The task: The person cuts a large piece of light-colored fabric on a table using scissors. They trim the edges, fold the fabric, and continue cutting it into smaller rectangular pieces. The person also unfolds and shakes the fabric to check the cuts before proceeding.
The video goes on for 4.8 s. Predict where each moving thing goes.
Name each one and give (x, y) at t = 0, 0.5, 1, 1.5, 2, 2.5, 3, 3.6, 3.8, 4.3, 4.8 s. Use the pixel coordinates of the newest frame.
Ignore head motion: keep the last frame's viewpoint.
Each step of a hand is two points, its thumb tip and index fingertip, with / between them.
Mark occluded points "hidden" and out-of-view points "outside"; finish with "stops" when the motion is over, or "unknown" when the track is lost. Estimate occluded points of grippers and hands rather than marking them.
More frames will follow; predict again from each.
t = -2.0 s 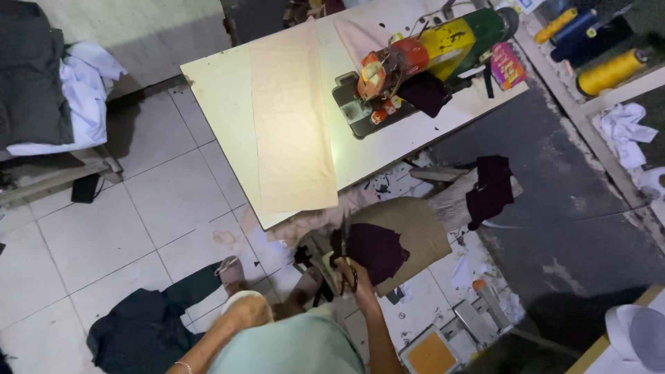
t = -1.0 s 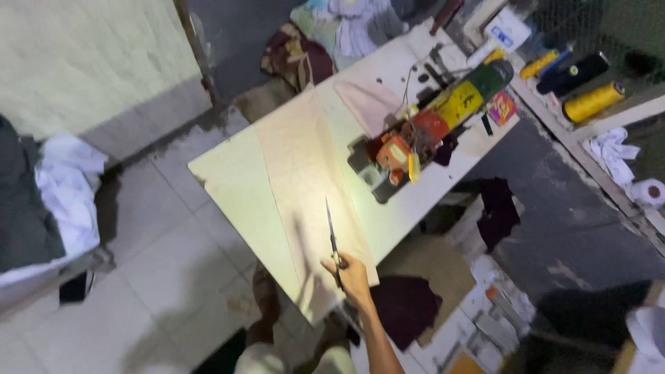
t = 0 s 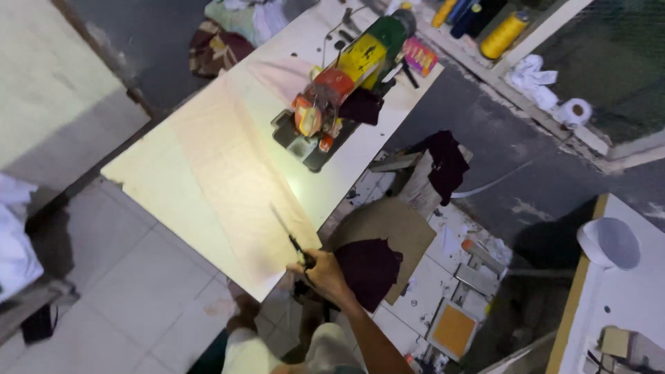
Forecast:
black-handled scissors: (298, 249) (344, 276) (336, 287) (341, 292) (341, 290) (327, 272) (327, 267) (322, 259) (317, 251) (309, 248) (305, 255)
left hand: (289, 370)/outside (278, 255)/(265, 241) (289, 270)/(284, 259) (289, 264)/(289, 264) (293, 259)/(287, 255) (295, 243)/(274, 223) (301, 248)/(279, 224) (302, 253)/(278, 227) (302, 256)/(279, 230) (300, 270)/(285, 243) (301, 286)/(288, 260)
right hand: (290, 265)/(300, 251) (339, 284)/(337, 280) (339, 296)/(338, 303) (345, 298)/(344, 306) (352, 297)/(341, 303) (342, 275)/(322, 286) (347, 267)/(318, 283) (337, 259)/(309, 272) (336, 253)/(304, 268) (331, 248)/(299, 262) (329, 253)/(296, 271)

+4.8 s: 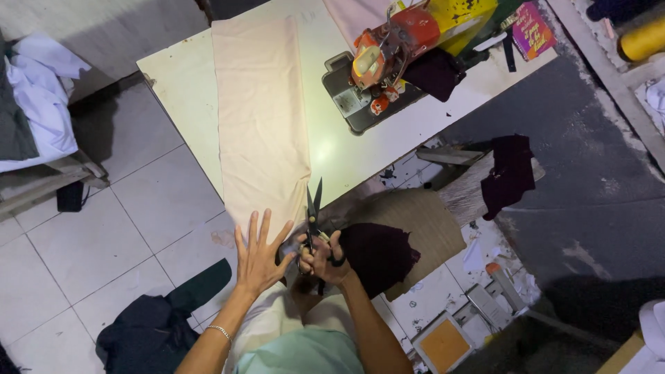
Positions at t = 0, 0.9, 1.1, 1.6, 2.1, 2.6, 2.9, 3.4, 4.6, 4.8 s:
black-handled scissors: (313, 224) (314, 221) (313, 204) (307, 203) (302, 191) (296, 184) (296, 175) (296, 158) (291, 139) (293, 134)
long pale peach fabric: (263, 133) (264, 137) (263, 141) (256, 144) (254, 149) (249, 146) (253, 150) (253, 153) (256, 169) (258, 168)
left hand: (296, 255)/(292, 224) (285, 202)/(275, 172) (288, 194)/(270, 161) (278, 207)/(264, 174) (281, 214)/(266, 180) (275, 223)/(268, 183) (274, 226)/(269, 184) (272, 220)/(270, 191) (275, 215)/(271, 178) (276, 223)/(271, 184)
right hand: (338, 231)/(298, 237) (335, 224)/(303, 233) (337, 211)/(297, 217) (330, 210)/(293, 217) (326, 196)/(284, 200) (321, 188)/(281, 196) (315, 180)/(283, 186) (316, 159)/(286, 169) (316, 135)/(278, 147) (315, 131)/(280, 143)

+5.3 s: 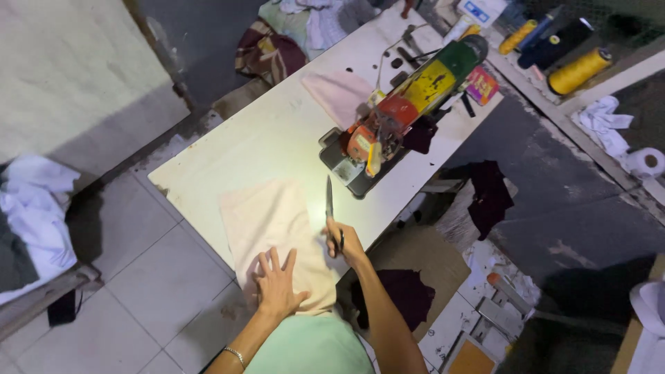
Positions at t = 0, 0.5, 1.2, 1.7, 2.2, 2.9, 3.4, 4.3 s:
black-handled scissors: (330, 216) (349, 230) (350, 249) (381, 211) (405, 163) (403, 167) (407, 163) (404, 159)
long pale peach fabric: (279, 251) (276, 214) (276, 214) (284, 205) (291, 192) (303, 194) (329, 214) (323, 205)
left hand: (309, 292)/(292, 248) (304, 244)/(289, 204) (311, 256)/(285, 218) (314, 230)/(283, 198) (322, 217)/(288, 188) (317, 210)/(285, 189) (342, 222)/(312, 216) (340, 221)/(312, 216)
right hand: (328, 219)/(322, 233) (331, 234)/(341, 241) (333, 259)/(346, 256) (365, 221)/(376, 226) (405, 175)/(405, 164) (406, 171)/(405, 163) (409, 167)/(409, 164) (408, 164)/(411, 164)

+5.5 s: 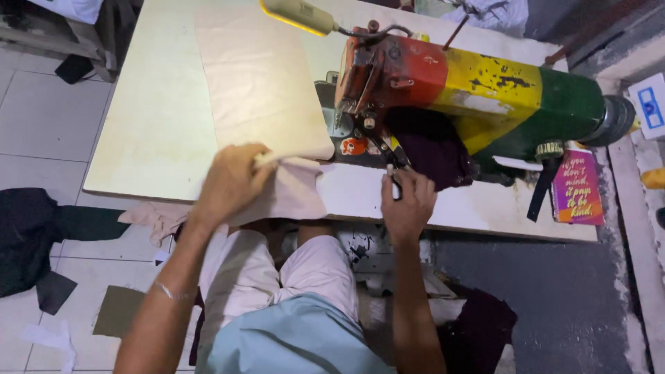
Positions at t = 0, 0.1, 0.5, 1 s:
long pale peach fabric: (265, 119) (261, 109) (259, 91) (307, 163)
yellow gooseneck sewing lamp: (298, 16) (298, 16) (298, 16) (290, 37)
left hand: (270, 163)/(268, 152) (255, 117)/(251, 102) (274, 134)/(268, 128) (312, 56)/(297, 38)
right hand: (385, 174)/(394, 172) (371, 175)/(378, 173) (316, 188)/(326, 165) (327, 200)/(327, 189)

